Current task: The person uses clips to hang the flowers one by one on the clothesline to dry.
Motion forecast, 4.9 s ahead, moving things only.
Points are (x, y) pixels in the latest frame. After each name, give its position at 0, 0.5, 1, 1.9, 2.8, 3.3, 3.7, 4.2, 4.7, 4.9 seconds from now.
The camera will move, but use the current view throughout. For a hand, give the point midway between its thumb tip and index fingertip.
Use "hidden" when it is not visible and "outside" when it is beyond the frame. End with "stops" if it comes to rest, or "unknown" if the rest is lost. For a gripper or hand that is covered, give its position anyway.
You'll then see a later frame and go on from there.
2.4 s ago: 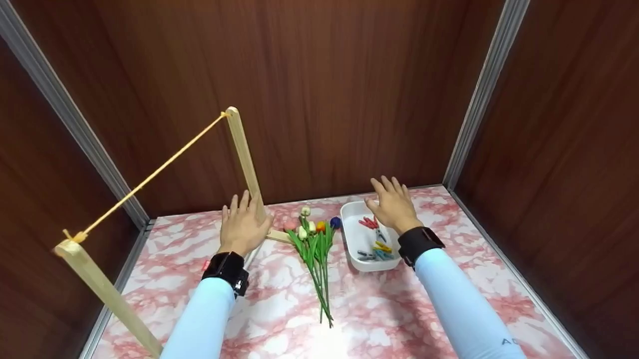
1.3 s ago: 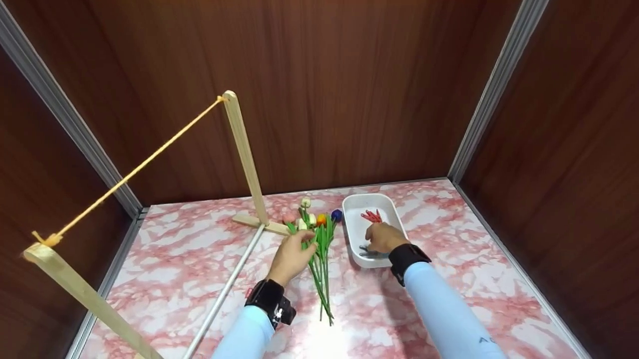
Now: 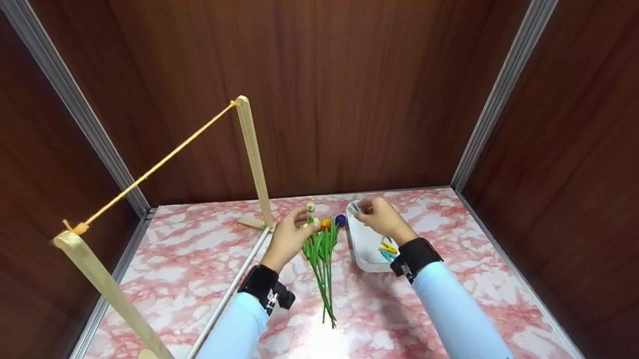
gray clothespin: (354, 208) (332, 198) (327, 200) (325, 203) (323, 205) (317, 209) (311, 211) (308, 213) stops
left hand: (319, 212) (321, 191) (331, 191) (331, 194) (331, 196) (325, 196) (317, 194) stops
right hand: (360, 209) (336, 200) (331, 202) (331, 206) (329, 212) (323, 213) (326, 233) (330, 265) (326, 278) (326, 279)

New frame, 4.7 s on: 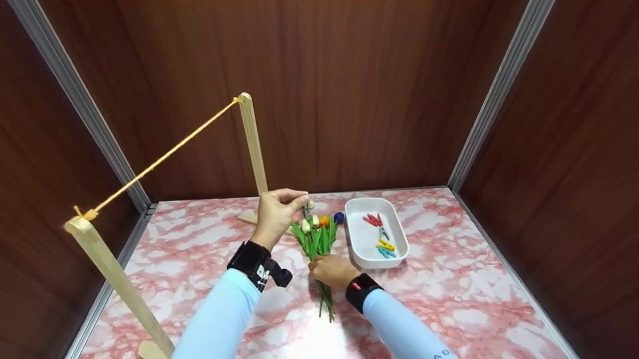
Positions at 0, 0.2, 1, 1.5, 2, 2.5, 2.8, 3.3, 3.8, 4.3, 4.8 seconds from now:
gray clothespin: (308, 209) (307, 209) (313, 148) (276, 92) (249, 85) (243, 83) (238, 84) (235, 95) stops
pink tulip: (313, 262) (311, 263) (306, 213) (297, 179) (296, 169) (277, 163) (264, 158) (265, 156) (261, 155) stops
left hand: (315, 192) (315, 192) (320, 130) (282, 72) (257, 64) (249, 64) (243, 65) (243, 77) (243, 84) (240, 77) (237, 80)
right hand: (324, 273) (324, 274) (302, 197) (293, 164) (284, 147) (263, 146) (254, 139) (253, 135) (249, 131) stops

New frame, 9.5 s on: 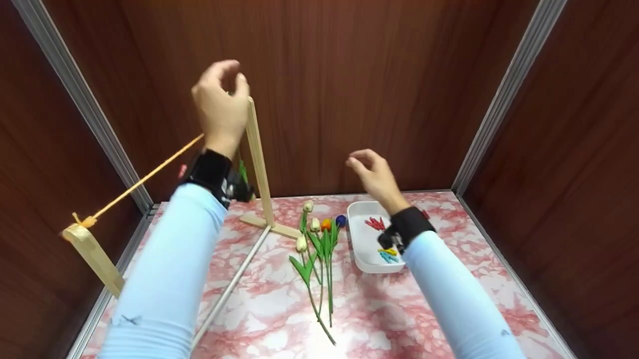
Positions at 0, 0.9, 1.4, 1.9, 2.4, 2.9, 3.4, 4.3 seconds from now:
blue clothespin: (386, 257) (386, 257) (383, 259) (380, 260) (359, 214) (341, 207) (330, 216) (324, 218)
left hand: (246, 68) (311, 198) (318, 243) (322, 251) (316, 227) (327, 206) stops

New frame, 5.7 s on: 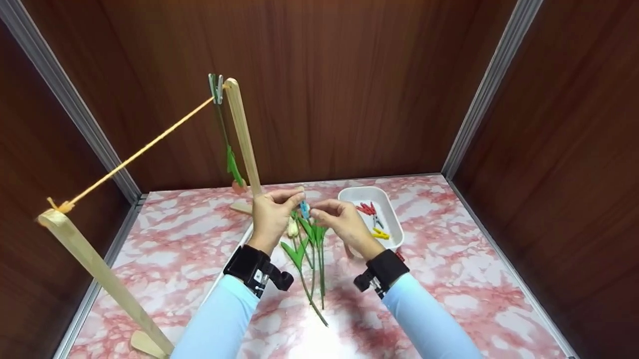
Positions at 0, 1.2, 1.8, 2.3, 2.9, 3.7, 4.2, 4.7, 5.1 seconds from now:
blue clothespin: (305, 208) (295, 208) (291, 180) (295, 172) (244, 92) (202, 88) (200, 92) (200, 98) (202, 104)
cream white tulip: (301, 271) (299, 272) (296, 216) (305, 201) (271, 176) (233, 162) (221, 158) stops
left hand: (309, 189) (302, 189) (296, 161) (301, 151) (251, 70) (209, 65) (206, 70) (206, 75) (208, 83)
right hand: (316, 210) (303, 273) (297, 211) (307, 197) (272, 172) (232, 156) (221, 152) stops

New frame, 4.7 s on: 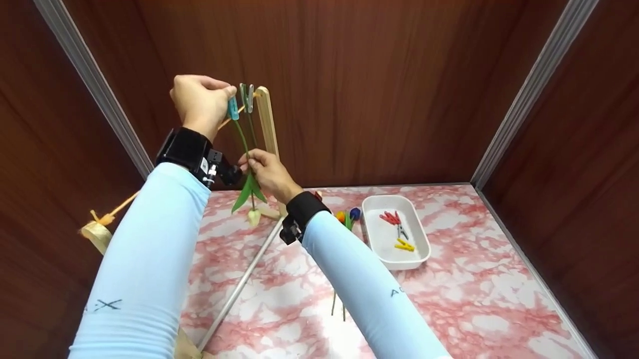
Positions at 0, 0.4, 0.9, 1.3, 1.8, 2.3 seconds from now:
right hand: (249, 160) (248, 161) (250, 160) (260, 162) (304, 177) (340, 185)

